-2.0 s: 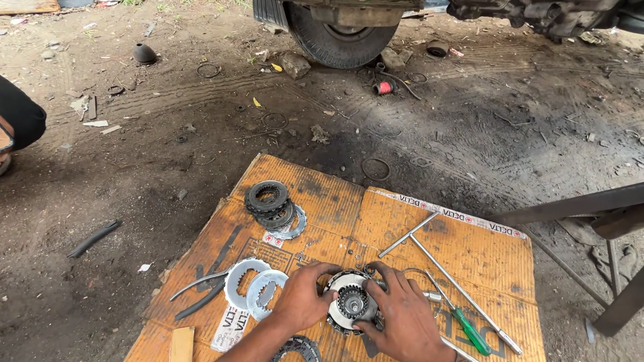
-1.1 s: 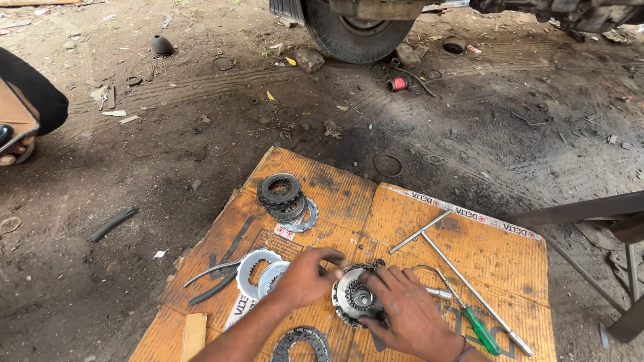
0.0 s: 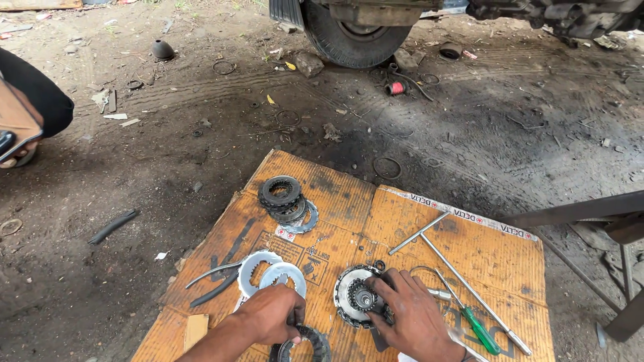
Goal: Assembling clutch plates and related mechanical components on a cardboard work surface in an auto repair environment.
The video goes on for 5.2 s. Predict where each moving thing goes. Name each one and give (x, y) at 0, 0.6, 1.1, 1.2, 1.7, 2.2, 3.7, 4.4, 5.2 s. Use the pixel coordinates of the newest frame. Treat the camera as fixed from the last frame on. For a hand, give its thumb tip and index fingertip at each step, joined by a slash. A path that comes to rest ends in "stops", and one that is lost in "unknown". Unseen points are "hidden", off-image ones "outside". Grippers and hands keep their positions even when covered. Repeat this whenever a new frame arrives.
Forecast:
dark clutch friction plate: (304, 347) (306, 343) (332, 340) (350, 349) (356, 359) (359, 353) (358, 306) stops
left hand: (297, 343)/(293, 327) (298, 339)/(299, 323) (322, 334)/(321, 318) (336, 344)/(338, 330) (348, 353)/(344, 340) (348, 354)/(339, 338) (337, 294)/(334, 290) (334, 287)/(333, 280) (332, 301)/(329, 279)
right hand: (372, 318)/(370, 277) outside/(418, 357) (374, 359)/(380, 334) (366, 350)/(371, 334) (371, 350)/(381, 338) (376, 344)/(387, 338) (369, 286)/(368, 279) (369, 290)/(369, 273) (377, 304)/(389, 267)

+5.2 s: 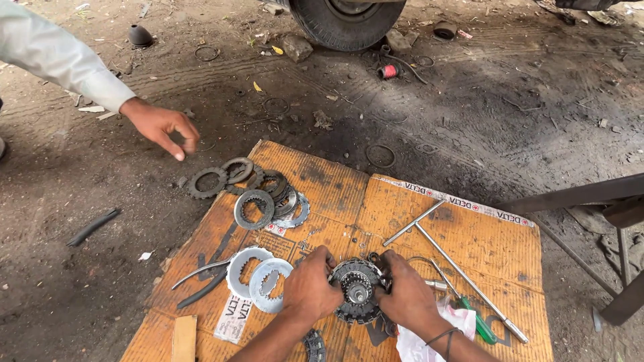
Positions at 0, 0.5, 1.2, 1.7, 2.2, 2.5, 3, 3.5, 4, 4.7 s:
silver steel clutch plate: (251, 270) (251, 270) (255, 269) (262, 267) (260, 265) (293, 245) (404, 250) (431, 280) (417, 287) (367, 282)
red and white plastic wrapper: (435, 336) (435, 336) (435, 336) (418, 341) (431, 312) (442, 147) (470, 97) stops
left hand: (332, 287)/(328, 266) (331, 283)/(329, 264) (274, 282)/(254, 252) (272, 274)/(261, 257) (259, 255)/(256, 239) (287, 243)/(285, 231) (385, 261)/(380, 242) (366, 308)/(352, 269) (365, 312)/(354, 272) (346, 256)/(344, 261)
right hand: (377, 289)/(389, 252) (378, 288)/(386, 249) (409, 325)/(422, 319) (410, 311)/(424, 301) (458, 284)/(459, 285) (474, 230)/(485, 196) (416, 247)/(406, 242) (438, 273)/(436, 263) (428, 272)/(426, 262) (386, 265)/(382, 257)

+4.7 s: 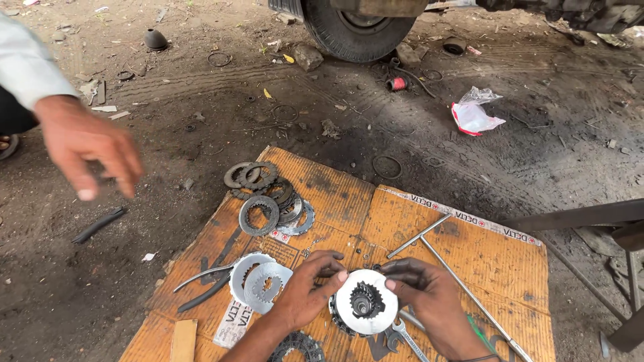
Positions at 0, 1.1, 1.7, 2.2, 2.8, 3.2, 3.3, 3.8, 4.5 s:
dark clutch friction plate: (295, 351) (295, 351) (295, 351) (296, 346) (361, 298) stops
left hand: (346, 272)/(343, 276) (341, 299)/(344, 268) (305, 297)/(299, 293) (289, 340)/(289, 321) (346, 289)/(342, 278) (342, 290)/(338, 282) (342, 290)/(338, 282) (339, 292)/(334, 286) (339, 292)/(329, 291)
right hand: (387, 283)/(383, 275) (381, 290)/(383, 277) (391, 288)/(400, 278) (389, 289)/(397, 281) (377, 287)/(375, 271) (376, 290)/(378, 277) (375, 289)/(377, 276) (377, 287)/(374, 272) (381, 288)/(375, 275)

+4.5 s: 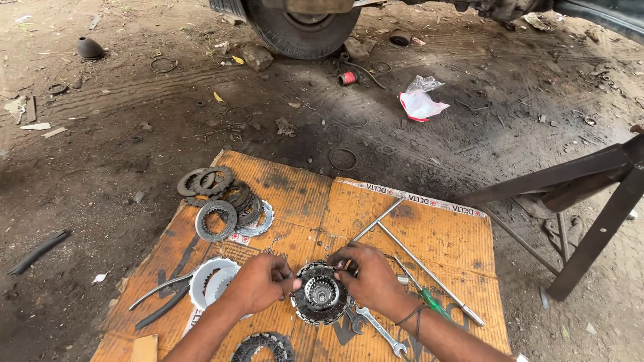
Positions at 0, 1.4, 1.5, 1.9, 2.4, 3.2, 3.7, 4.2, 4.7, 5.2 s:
left hand: (298, 287)/(289, 287) (301, 288)/(287, 278) (301, 288)/(287, 277) (302, 290)/(287, 281) (302, 289)/(287, 279) (297, 282)/(280, 277) (253, 326)/(253, 321) (271, 338)/(263, 328) (270, 348)/(265, 323) (248, 290)/(239, 256)
right hand: (338, 276)/(332, 265) (343, 277)/(342, 257) (343, 276)/(341, 258) (346, 278)/(340, 263) (344, 279)/(342, 263) (347, 278)/(345, 260) (349, 291)/(356, 282) (349, 303)/(355, 295) (348, 303)/(355, 293) (353, 296)/(360, 287)

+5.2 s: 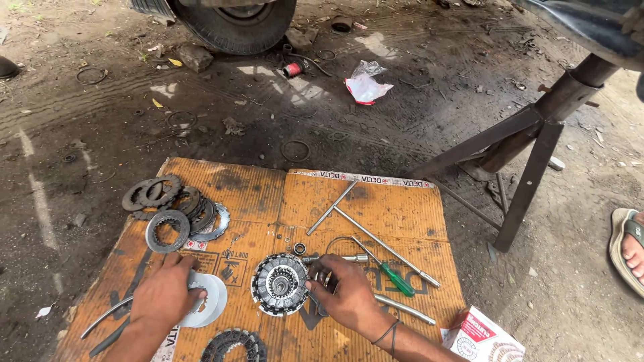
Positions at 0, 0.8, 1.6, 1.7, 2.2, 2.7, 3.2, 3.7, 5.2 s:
silver steel clutch plate: (183, 295) (193, 294) (259, 266) (264, 269) (282, 275) (277, 285) stops
left hand: (205, 296)/(192, 263) (197, 284)/(188, 271) (253, 243)/(253, 246) (258, 246)/(258, 248) (255, 258)/(260, 262) (257, 277)/(247, 263) (262, 282)/(255, 267) (261, 283)/(253, 265) (207, 312)/(191, 269)
right hand: (308, 284)/(314, 274) (306, 277)/(313, 269) (294, 271)/(290, 262) (297, 269)/(290, 262) (304, 271)/(302, 268) (296, 275)/(295, 265) (297, 278)/(297, 267) (302, 279)/(305, 261) (304, 275)/(312, 263)

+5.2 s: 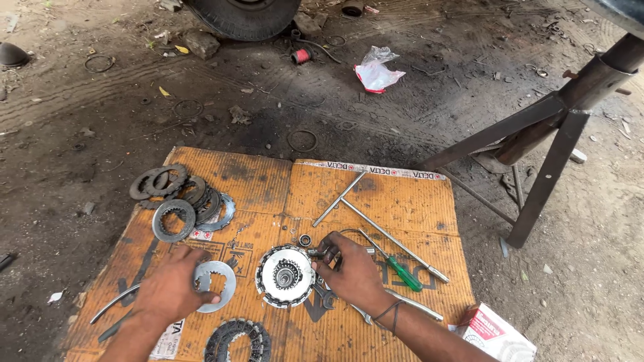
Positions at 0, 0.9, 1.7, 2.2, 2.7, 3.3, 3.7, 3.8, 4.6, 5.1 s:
dark clutch friction plate: (238, 345) (241, 351) (239, 343) (252, 322) (303, 311) (331, 259) (291, 277) stops
dark clutch friction plate: hidden hidden (238, 347) (251, 326) (301, 316) (225, 329) (238, 347) stops
left hand: (219, 301)/(203, 257) (234, 345)/(226, 326) (237, 336)/(228, 323) (250, 317)/(246, 311) (288, 305)/(289, 303) (244, 299)/(236, 301) (248, 334)/(236, 326) (249, 305)/(243, 299) (271, 269)/(261, 266) (258, 267)/(247, 263)
right hand: (315, 266)/(323, 254) (313, 271)/(321, 263) (308, 278)/(313, 271) (287, 325)/(290, 310) (311, 298)/(319, 277) (343, 241)/(342, 238) (310, 261)/(310, 253) (307, 262)/(308, 255) (304, 263)/(303, 252) (309, 265)/(309, 248)

